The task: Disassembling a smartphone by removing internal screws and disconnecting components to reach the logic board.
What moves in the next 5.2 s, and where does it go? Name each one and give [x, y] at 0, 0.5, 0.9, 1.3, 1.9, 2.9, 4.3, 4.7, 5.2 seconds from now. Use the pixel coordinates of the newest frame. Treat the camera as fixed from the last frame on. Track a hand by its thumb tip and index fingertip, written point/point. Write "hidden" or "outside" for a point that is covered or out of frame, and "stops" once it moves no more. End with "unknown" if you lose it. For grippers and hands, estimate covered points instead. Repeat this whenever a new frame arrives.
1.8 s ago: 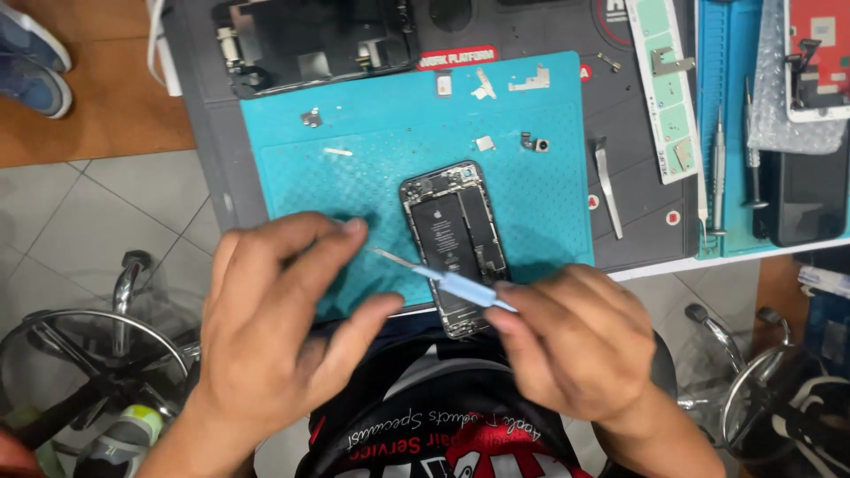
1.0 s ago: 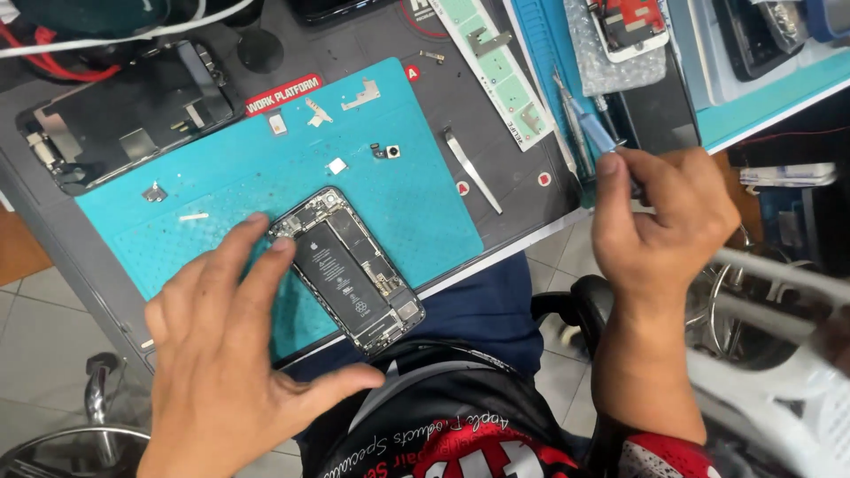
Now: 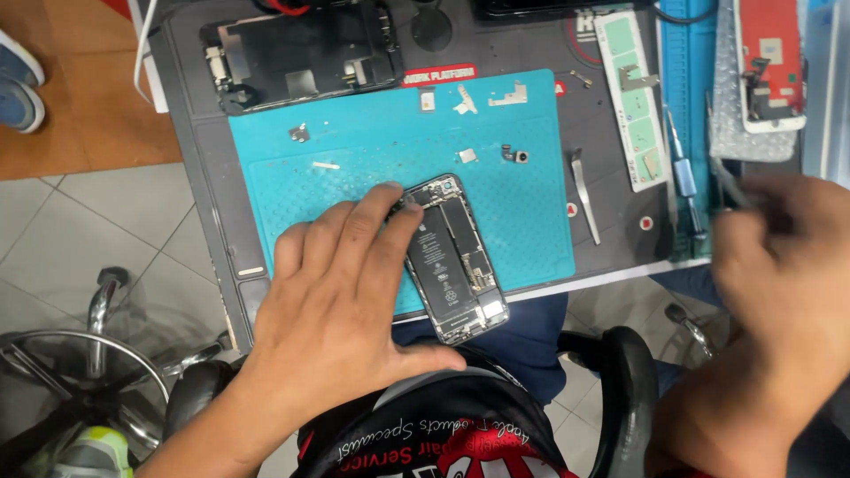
slim silver screwdriver: [728, 183] [492, 245] [473, 234] [465, 228] [463, 231] [674, 187] stops
gray metal screwdriver: [717, 158] [717, 158] [717, 158] [717, 158] [717, 158] [717, 158] [597, 260] [459, 232] [458, 227]
left hand: [473, 375]/[406, 214] [479, 372]/[413, 205] [477, 366]/[411, 209] [481, 357]/[420, 218] [470, 358]/[409, 243] [484, 358]/[413, 244] [481, 369]/[409, 246] [488, 361]/[415, 241] [488, 353]/[415, 238]
right hand: [750, 216]/[741, 187] [529, 286]/[516, 247] [482, 248]/[487, 232] [474, 246]/[479, 233] [461, 243]/[480, 239] [745, 192]/[745, 184] [619, 288]/[637, 262] [472, 256]/[477, 231] [472, 256]/[476, 237]

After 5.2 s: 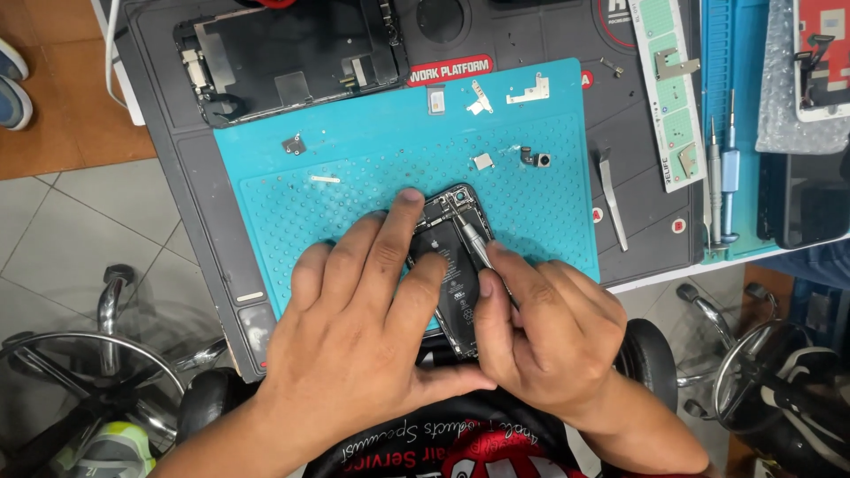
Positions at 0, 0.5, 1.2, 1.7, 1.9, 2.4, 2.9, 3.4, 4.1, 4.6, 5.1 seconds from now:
gray metal screwdriver: [475, 242] [473, 243] [472, 249] [471, 251] [473, 240] [478, 250] [474, 242] [478, 239] [483, 241] [547, 222] hidden
left hand: [512, 382]/[428, 256] [510, 373]/[428, 258] [464, 341]/[424, 282] [468, 338]/[418, 286] [498, 352]/[419, 281] [494, 359]/[419, 282] [497, 362]/[417, 286] [493, 364]/[425, 276] [501, 362]/[425, 274] [506, 368]/[425, 278] [508, 369]/[424, 282]
right hand: [492, 276]/[497, 254] [489, 275]/[494, 253] [463, 264]/[492, 270] [478, 269]/[495, 268] [486, 260]/[523, 301] [493, 267]/[509, 265] [488, 263]/[509, 268] [494, 265]/[493, 252] [504, 267]/[497, 262] [554, 234]/[564, 241] [574, 251]/[522, 174]

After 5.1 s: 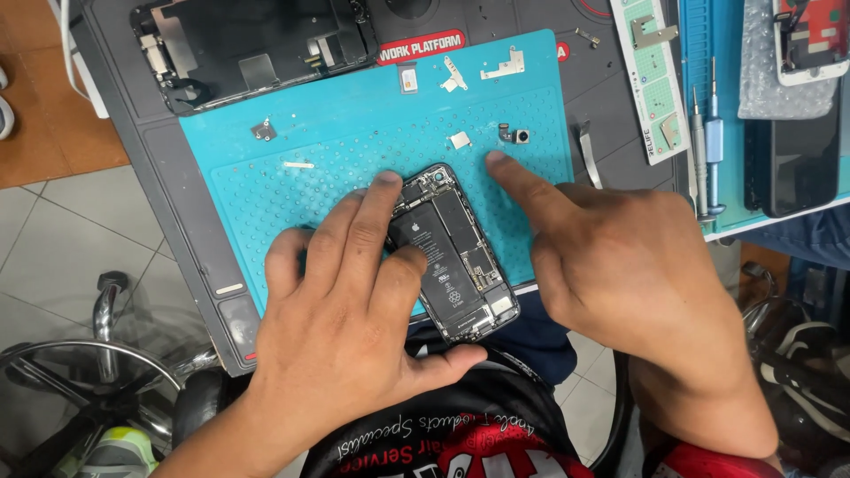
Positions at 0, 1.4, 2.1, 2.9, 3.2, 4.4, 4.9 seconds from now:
blue screwdriver: [713, 141] [713, 141] [713, 141] [713, 141] [713, 141] [751, 127] [622, 162]
gray metal screwdriver: hidden [440, 191] [536, 153] [751, 138] [740, 126] hidden hidden
left hand: [494, 350]/[405, 266] [479, 354]/[400, 259] [488, 350]/[398, 269] [481, 355]/[410, 266] [459, 364]/[410, 275] [452, 372]/[407, 277] [460, 394]/[409, 274]
right hand: [556, 229]/[500, 153] [430, 186]/[441, 201] [518, 158]/[525, 161] [749, 161]/[771, 150] [747, 169]/[743, 150] [757, 154]/[764, 148] [702, 197]/[709, 134]

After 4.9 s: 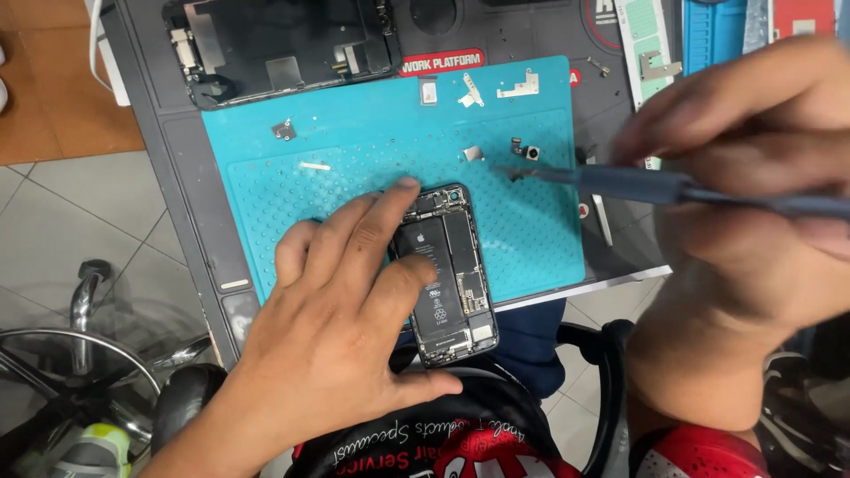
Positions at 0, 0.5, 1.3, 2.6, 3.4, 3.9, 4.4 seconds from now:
blue screwdriver: [637, 185] [468, 178] [451, 194] [476, 175] [482, 173] [549, 114] [570, 120]
left hand: [457, 401]/[416, 279] [467, 383]/[412, 284] [464, 375]/[411, 280] [470, 359]/[414, 272] [470, 357]/[414, 272] [499, 366]/[448, 229] [544, 329]/[488, 182]
right hand: [712, 222]/[719, 165] [497, 191]/[561, 160] [493, 215]/[522, 203] [514, 192]/[552, 158] [539, 162]/[588, 102] [583, 61]/[648, 13] [587, 62]/[651, 23]

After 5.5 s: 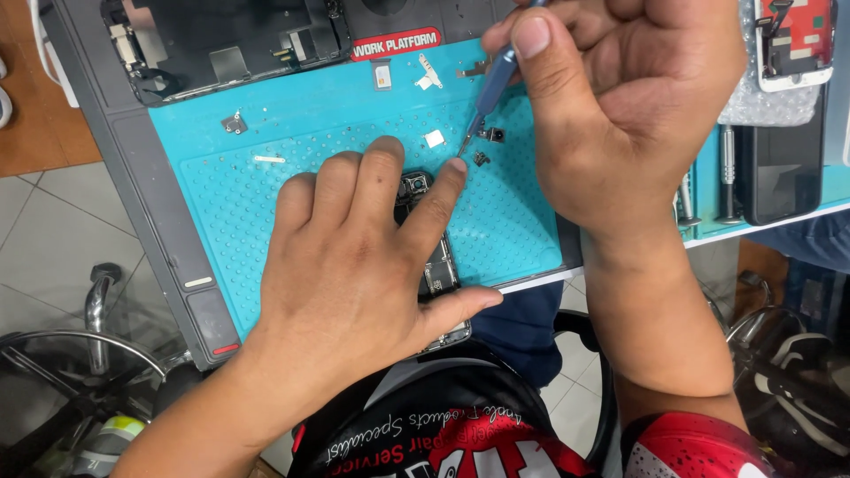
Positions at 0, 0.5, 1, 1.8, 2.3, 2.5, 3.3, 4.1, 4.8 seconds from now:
blue screwdriver: [497, 81] [682, 32] [849, 175] [692, 148] stops
flat metal pry tool: hidden [579, 176] [579, 176] [579, 176] [599, 183] [573, 322] [491, 351] stops
left hand: [505, 304]/[452, 162] [501, 308]/[438, 162] [450, 340]/[423, 178] [436, 328]/[389, 179] [407, 290]/[372, 216] [403, 289]/[373, 222] [391, 280]/[377, 220] [446, 344]/[378, 178] [437, 372]/[384, 202]
right hand: [526, 9]/outside [823, 35]/[829, 59] outside [609, 185]/[619, 167] [609, 173]/[616, 164] [561, 292]/[563, 267] [473, 339]/[462, 327] [473, 334]/[460, 321] [481, 334]/[460, 320]

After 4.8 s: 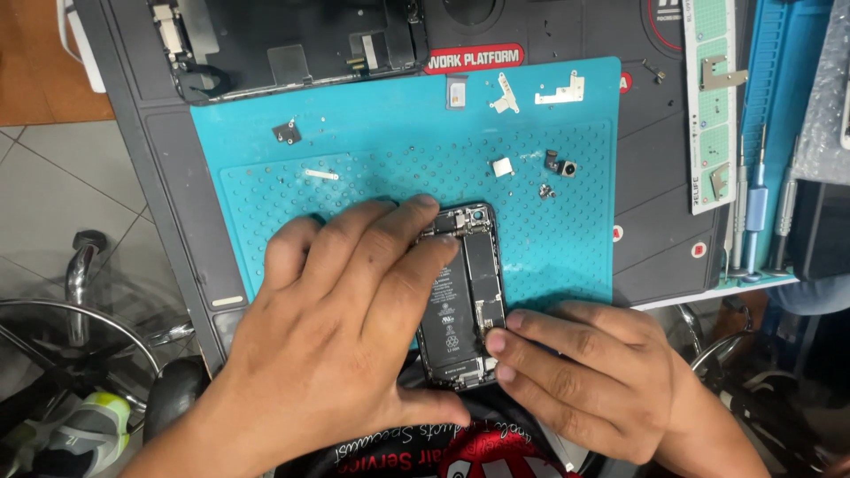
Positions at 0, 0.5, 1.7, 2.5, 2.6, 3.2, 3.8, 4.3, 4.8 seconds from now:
opened smartphone body: [460, 296] [451, 273] [453, 267] [455, 270] [455, 273] [456, 270] [450, 272] [445, 269] [444, 273]
left hand: [487, 440]/[437, 241] [458, 351]/[434, 243] [432, 251]/[437, 246] [435, 248]/[436, 247] [438, 251]/[436, 250] [440, 250]/[437, 249] [436, 256]/[435, 252] [411, 257]/[428, 237] [423, 252]/[426, 252]
right hand: [530, 395]/[504, 372] [517, 371]/[503, 351] [558, 368]/[532, 385] [541, 363]/[521, 376] [548, 364]/[528, 380] [492, 325]/[481, 303] [534, 350]/[514, 359] [549, 367]/[527, 374] [526, 377]/[511, 365]

